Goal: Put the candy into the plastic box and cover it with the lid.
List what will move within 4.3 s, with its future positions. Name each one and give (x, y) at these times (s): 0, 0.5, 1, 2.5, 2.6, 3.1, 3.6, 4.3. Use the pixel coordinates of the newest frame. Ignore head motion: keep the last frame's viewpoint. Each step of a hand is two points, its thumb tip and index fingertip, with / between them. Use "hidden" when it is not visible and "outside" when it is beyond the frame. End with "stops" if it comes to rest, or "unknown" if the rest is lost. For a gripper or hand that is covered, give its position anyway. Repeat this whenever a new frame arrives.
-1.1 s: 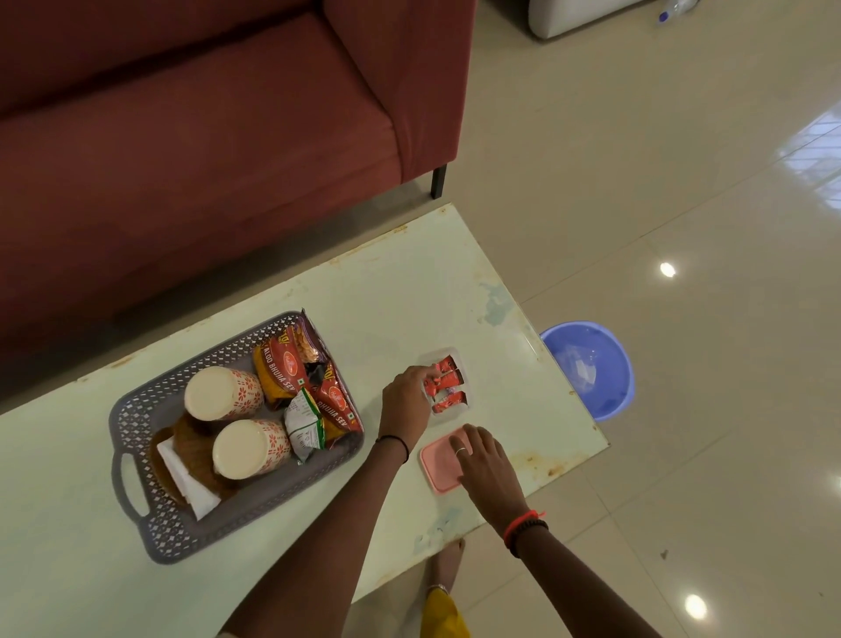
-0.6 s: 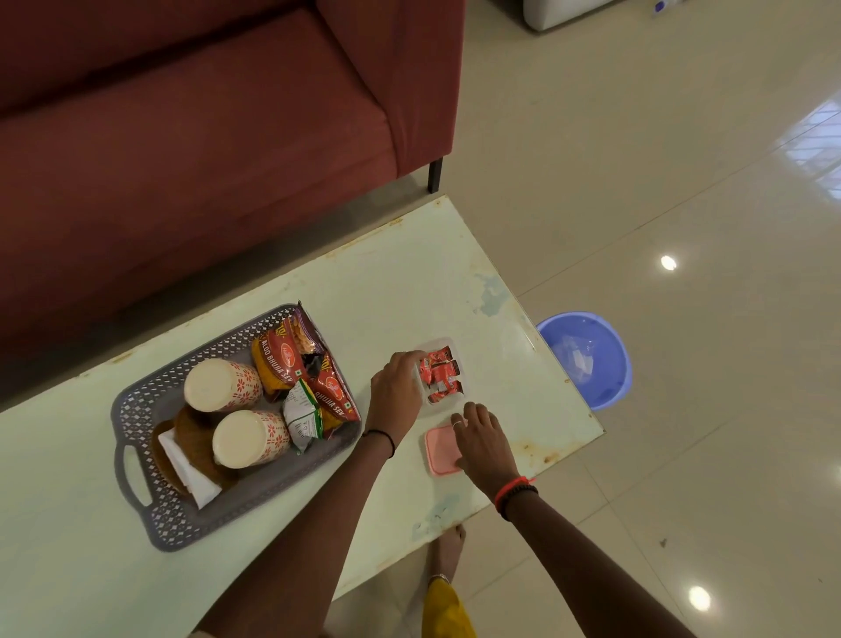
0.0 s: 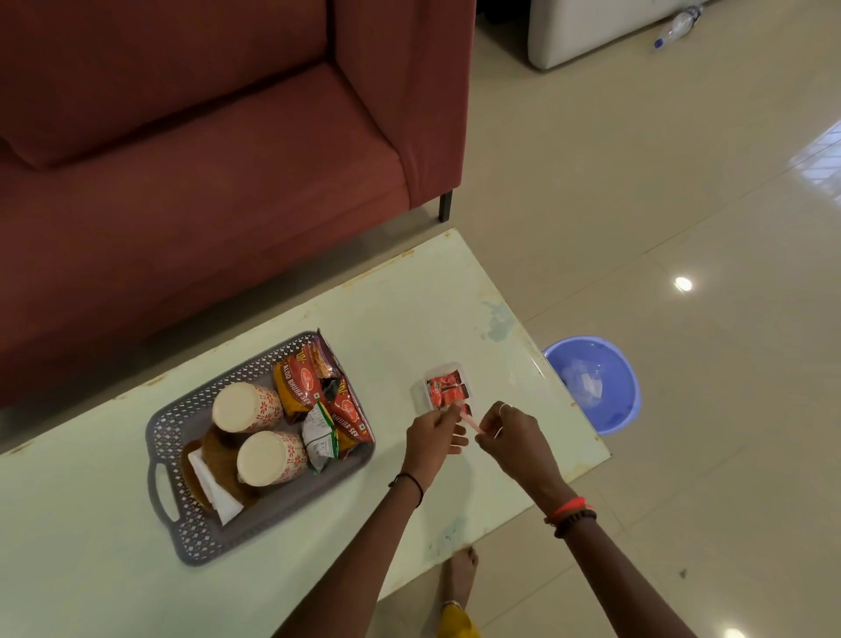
pink plastic lid: (472, 422) (458, 399) (449, 395) stops
left hand: (457, 403)/(463, 417) (439, 383)/(441, 391) (431, 381)/(421, 375) (448, 412)/(432, 371) (448, 415)/(432, 371) (450, 419)/(434, 373) (451, 416)/(434, 369) (443, 407)/(417, 378)
right hand: (480, 437)/(483, 433) (484, 405)/(485, 389) (473, 395)/(471, 388) (476, 404)/(461, 356) (477, 397)/(462, 355) (478, 393)/(464, 354) (477, 396)/(464, 356) (477, 394)/(475, 380)

